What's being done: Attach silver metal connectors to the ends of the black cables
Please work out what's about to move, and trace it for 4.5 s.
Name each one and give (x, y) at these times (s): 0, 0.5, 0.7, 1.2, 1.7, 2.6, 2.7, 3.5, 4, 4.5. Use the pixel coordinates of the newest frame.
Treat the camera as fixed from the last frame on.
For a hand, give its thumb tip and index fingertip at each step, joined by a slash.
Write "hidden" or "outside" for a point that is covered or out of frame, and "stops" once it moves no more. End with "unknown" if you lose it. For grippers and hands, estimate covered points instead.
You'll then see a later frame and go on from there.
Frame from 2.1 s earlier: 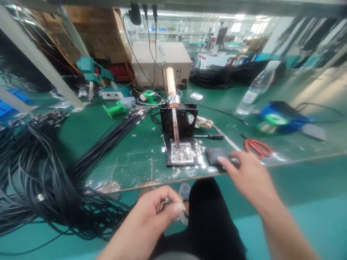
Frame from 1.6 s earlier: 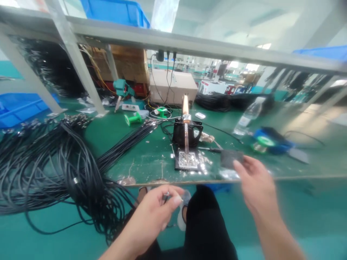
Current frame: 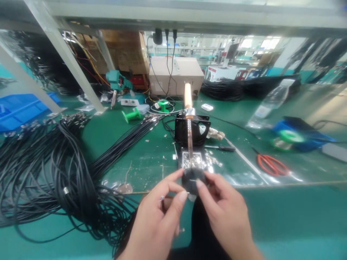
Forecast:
dark gray cleaning pad: (193, 181) (232, 173) (235, 168) stops
black cable with silver connector: (173, 195) (174, 199) (176, 203) (184, 229) (184, 220) (189, 200) (192, 216) (191, 230) (185, 193) (182, 192)
short piece of solder wire: (194, 181) (197, 192) (198, 197) (202, 208) (200, 216) (213, 199) (206, 202) (205, 216) (206, 212) (196, 210)
left hand: (188, 192)/(187, 204) (188, 192)/(186, 206) (191, 193)/(188, 210) (201, 223)/(200, 238) (197, 218)/(197, 228) (204, 198)/(203, 208) (205, 212)/(205, 225) (200, 222)/(201, 238) (200, 189)/(195, 203) (199, 189)/(193, 200)
right hand: (199, 182)/(197, 177) (236, 171)/(236, 168) (243, 167)/(249, 163) (207, 203)/(198, 203) (205, 216)/(198, 217) (218, 204)/(215, 207) (213, 204)/(210, 210) (211, 214)/(211, 225) (212, 217)/(209, 216) (202, 216)/(198, 211)

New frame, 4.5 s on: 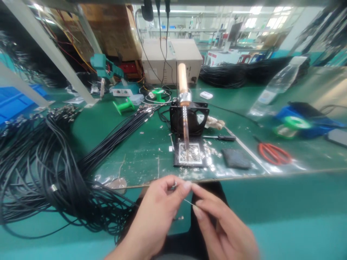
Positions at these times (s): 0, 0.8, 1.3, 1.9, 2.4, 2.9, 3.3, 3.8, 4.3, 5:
black cable with silver connector: (177, 186) (181, 182) (182, 176) (183, 170) (183, 168) (183, 167) (183, 167) (184, 166) stops
short piece of solder wire: (191, 204) (201, 189) (199, 183) (195, 177) (194, 175) (193, 174) (193, 173) (193, 172) (193, 171) (193, 169)
left hand: (195, 182)/(189, 193) (192, 179)/(187, 187) (189, 172)/(184, 185) (189, 167)/(185, 176) (189, 165)/(183, 175) (190, 164)/(183, 174) (189, 163)/(182, 174) (190, 163)/(181, 173) (190, 163)/(181, 172) (190, 160)/(181, 168)
right hand: (198, 210)/(194, 206) (208, 196)/(203, 193) (206, 189)/(201, 187) (202, 184)/(198, 184) (200, 182)/(196, 182) (199, 180)/(195, 180) (199, 179)/(195, 179) (199, 176)/(195, 177) (199, 177)/(194, 177) (199, 173)/(195, 174)

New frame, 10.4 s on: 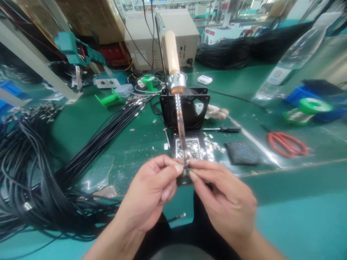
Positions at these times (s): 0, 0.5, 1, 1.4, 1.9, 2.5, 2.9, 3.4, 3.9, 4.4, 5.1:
short piece of solder wire: (189, 170) (189, 170) (189, 169) (189, 169) (189, 170) (190, 170) (190, 170) (190, 169) (190, 172) (205, 168) (189, 167)
right hand: (196, 175)/(189, 175) (195, 173)/(189, 174) (196, 172)/(189, 174) (196, 172)/(190, 173) (195, 175)/(189, 176) (195, 174)/(189, 176) (196, 174)/(189, 175) (196, 173)/(189, 175) (198, 176)/(191, 177) (208, 166)/(206, 172) (190, 163)/(189, 175)

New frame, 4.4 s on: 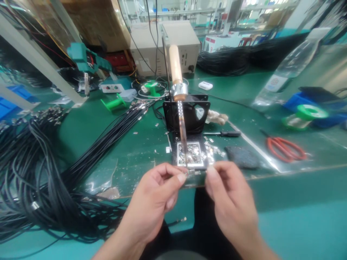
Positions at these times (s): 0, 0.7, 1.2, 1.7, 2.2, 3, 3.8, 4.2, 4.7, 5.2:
black cable with silver connector: (183, 174) (182, 173) (182, 169) (182, 169) (181, 169) (182, 170) (181, 170) (181, 170) (181, 176) (178, 185)
short piece of solder wire: (205, 171) (191, 170) (191, 166) (190, 165) (190, 166) (190, 166) (190, 166) (191, 166) (190, 172) hidden
left hand: (188, 173)/(181, 180) (187, 170)/(180, 179) (188, 166)/(180, 174) (188, 166)/(179, 175) (188, 166)/(180, 174) (187, 168)/(179, 174) (188, 166)/(179, 173) (188, 168)/(179, 175) (187, 173)/(181, 180) (186, 182)/(180, 190)
right hand: (209, 168)/(207, 174) (192, 166)/(190, 178) (192, 164)/(190, 175) (192, 163)/(191, 174) (191, 164)/(191, 174) (191, 164)/(190, 175) (192, 163)/(192, 174) (190, 164)/(192, 175) (194, 172)/(192, 180) (238, 157)/(251, 155)

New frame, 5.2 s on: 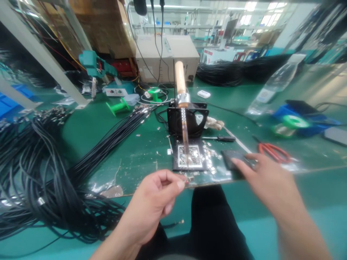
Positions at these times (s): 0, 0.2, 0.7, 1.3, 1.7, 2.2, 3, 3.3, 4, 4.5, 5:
dark gray cleaning pad: (235, 160) (235, 160) (235, 175) (190, 181) (189, 187) (194, 187) (240, 163) stops
black cable with silver connector: (181, 182) (181, 187) (181, 195) (175, 193) (180, 208) (181, 202) (184, 206) (183, 205) (185, 206) (185, 211) (185, 216)
short piece of solder wire: hidden hidden hidden hidden hidden hidden (195, 200) (193, 198) (193, 198) (193, 201) (194, 209)
left hand: (188, 179)/(182, 187) (190, 184)/(182, 193) (188, 193)/(181, 202) (178, 190)/(172, 204) (186, 214)/(181, 222) (184, 203)/(180, 215) (189, 201)/(187, 208) (187, 205)/(185, 199) (186, 206)/(186, 208) (183, 209)/(188, 222) (183, 212)/(190, 226)
right hand: (234, 160)/(245, 159) (234, 160)/(244, 161) (241, 170)/(243, 174) (197, 172)/(201, 183) (195, 185)/(198, 194) (203, 182)/(208, 193) (198, 198)/(197, 207) (194, 194)/(198, 211) (193, 194)/(198, 211) (192, 196)/(200, 215) (199, 211)/(191, 213)

